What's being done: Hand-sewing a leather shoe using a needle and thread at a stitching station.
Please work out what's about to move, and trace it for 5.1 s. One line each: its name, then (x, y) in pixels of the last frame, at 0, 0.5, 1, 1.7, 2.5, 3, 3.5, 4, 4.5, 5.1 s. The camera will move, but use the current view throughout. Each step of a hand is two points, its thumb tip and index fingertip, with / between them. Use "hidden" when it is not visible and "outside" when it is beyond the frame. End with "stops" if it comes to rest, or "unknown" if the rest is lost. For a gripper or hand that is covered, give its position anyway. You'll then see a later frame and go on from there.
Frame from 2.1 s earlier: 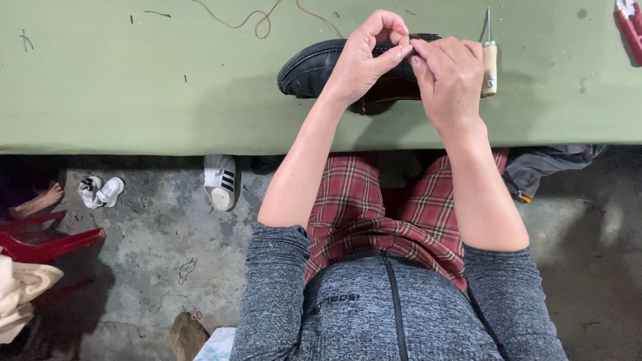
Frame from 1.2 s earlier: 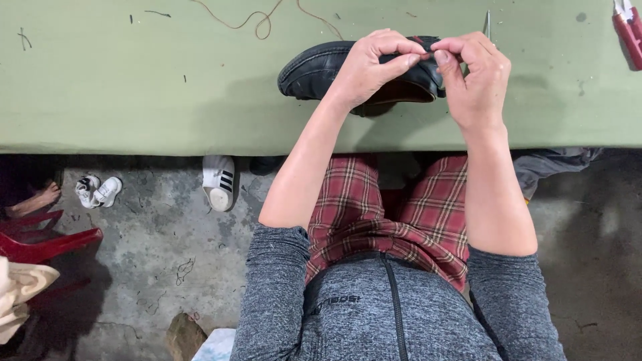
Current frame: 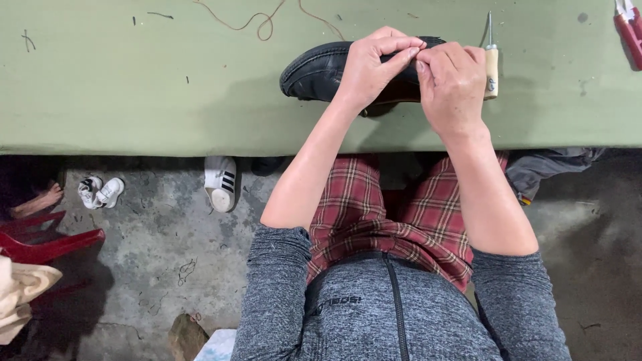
left hand: (415, 52)/(422, 46) (417, 53)/(421, 55) (413, 54)/(418, 53) (408, 52)/(415, 47) (404, 48)/(408, 51) (408, 61)/(411, 57) (410, 59)/(417, 49) (407, 54)/(416, 41) (406, 52)/(414, 49) (405, 51)/(403, 48)
right hand: (423, 55)/(418, 61) (427, 43)/(427, 47) (423, 50)/(425, 48) (417, 52)/(418, 44) (422, 52)/(419, 55) (429, 47)/(424, 50) (428, 44)/(425, 47) (420, 51)/(417, 52) (417, 55)/(415, 54) (420, 55)/(419, 58)

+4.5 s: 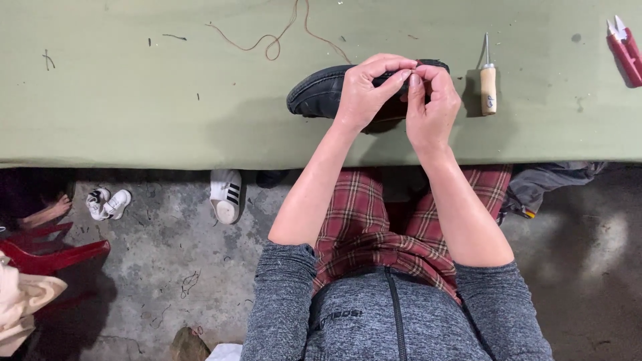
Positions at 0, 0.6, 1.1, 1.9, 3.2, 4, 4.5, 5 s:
left hand: (406, 72)/(414, 69) (406, 71)/(404, 69) (407, 72)/(410, 68) (410, 75)/(413, 72) (409, 72)/(412, 77) (410, 81)/(419, 76) (410, 74)/(423, 58) (397, 66)/(406, 49)
right hand: (417, 75)/(415, 74) (420, 76)/(419, 77) (419, 74)/(416, 74) (420, 73)/(417, 73) (426, 69)/(423, 66) (431, 70)/(428, 71) (436, 74)/(429, 65) (404, 81)/(406, 86)

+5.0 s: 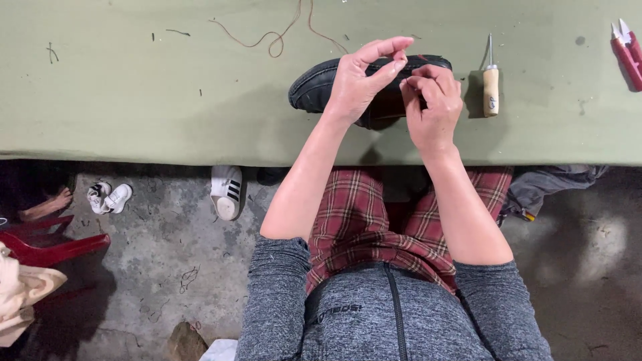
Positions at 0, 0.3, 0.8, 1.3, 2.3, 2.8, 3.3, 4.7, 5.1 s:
red thread snips: (627, 55) (627, 55) (627, 55) (627, 55) (627, 55) (627, 55) (627, 55) (545, 45) (460, 82)
left hand: (401, 63)/(411, 46) (392, 62)/(400, 58) (363, 85)/(364, 93) (394, 67)/(398, 62) (388, 64)/(386, 61) (387, 82)/(395, 61) (430, 80)/(440, 66) (435, 54)/(441, 53) (434, 52)/(439, 48)
right hand: (407, 79)/(409, 84) (407, 81)/(408, 87) (416, 77)/(416, 83) (404, 80)/(406, 83) (410, 79)/(411, 82) (419, 91)/(421, 93) (435, 79)/(433, 76) (526, 83)/(543, 46) (447, 89)/(461, 71)

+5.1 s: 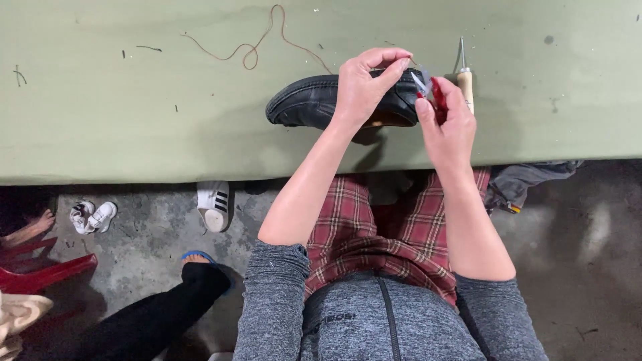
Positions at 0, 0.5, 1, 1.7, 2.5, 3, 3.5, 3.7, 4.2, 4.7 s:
reddish-brown thread: (304, 48) (305, 49) (306, 50) (307, 50) (307, 50) (308, 50) (306, 54) (308, 54) (323, 66) (317, 59)
red thread snips: (429, 96) (423, 82) (422, 82) (426, 84) (422, 82) (487, 59) (499, 87) stops
left hand: (405, 63)/(410, 59) (402, 65)/(410, 59) (398, 67)/(408, 63) (402, 68)/(409, 64) (400, 69)/(406, 66) (400, 65)/(407, 63) (401, 77)/(406, 76) (385, 92)/(390, 93) (376, 113)/(385, 96) (376, 71)/(379, 82)
right hand: (421, 99)/(434, 80) (415, 87)/(426, 73) (415, 87)/(424, 77) (420, 88)/(419, 84) (416, 86)/(416, 82) (478, 71)/(490, 51) (404, 112)/(423, 57) (397, 111)/(407, 68) (397, 105)/(410, 66) (392, 111)/(411, 65)

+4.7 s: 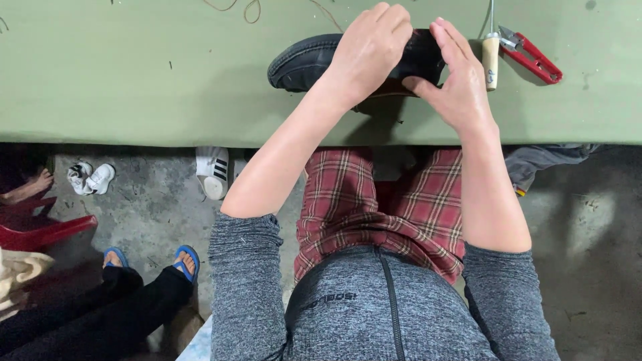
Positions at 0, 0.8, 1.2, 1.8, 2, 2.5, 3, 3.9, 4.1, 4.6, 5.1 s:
black leather shoe: (359, 64) (369, 58) (369, 61) (368, 69) (365, 71) (364, 64) (365, 67) (365, 63) (365, 56) (377, 51) (377, 48)
reddish-brown thread: (327, 12) (334, 1) (278, 39) stops
wooden-handled awl: (491, 52) (491, 52) (491, 52) (491, 48) (492, 51) (419, 130) (403, 115) (405, 104) (408, 97) (416, 94) (423, 86)
left hand: (394, 30)/(396, 42) outside/(314, 21) (362, 39)/(372, 10) (403, 54)/(414, 53) (397, 55)/(410, 53) (403, 39)/(407, 35) (398, 50)/(406, 41) (394, 44)/(405, 33) (393, 33)/(403, 25) (402, 26)/(412, 22) (405, 23)/(413, 14)
right hand: (408, 79)/(434, 24) (418, 80)/(441, 38) (422, 84)/(435, 27) (481, 62)/(500, 45) (492, 65)/(501, 42) (419, 135)/(416, 125) (398, 121)/(402, 108) (396, 110)/(408, 97) (397, 102)/(411, 88) (408, 102)/(422, 83) (417, 93)/(429, 73)

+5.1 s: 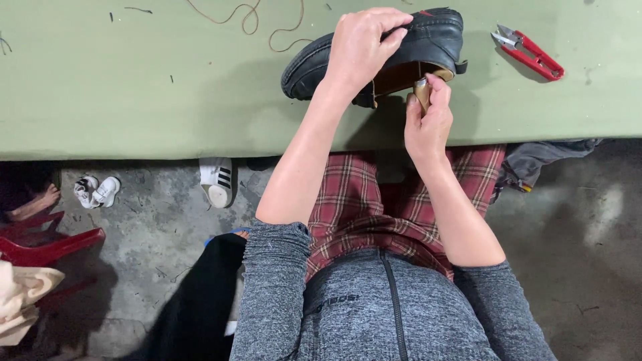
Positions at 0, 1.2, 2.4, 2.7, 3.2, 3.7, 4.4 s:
wooden-handled awl: (422, 90) (416, 96) (416, 89) (420, 93) (421, 98) (419, 101) (422, 104)
left hand: (402, 29)/(410, 20) (397, 48)/(406, 36) (401, 80)/(397, 23) (377, 64)/(396, 40) (373, 53)/(395, 35) (377, 59)/(397, 44) (378, 61)/(400, 47)
right hand: (417, 97)/(428, 77) (413, 99)/(418, 90) (413, 92)/(417, 82) (415, 95)/(422, 84) (414, 101)/(421, 84) (412, 105)/(422, 88) (415, 106)/(425, 89)

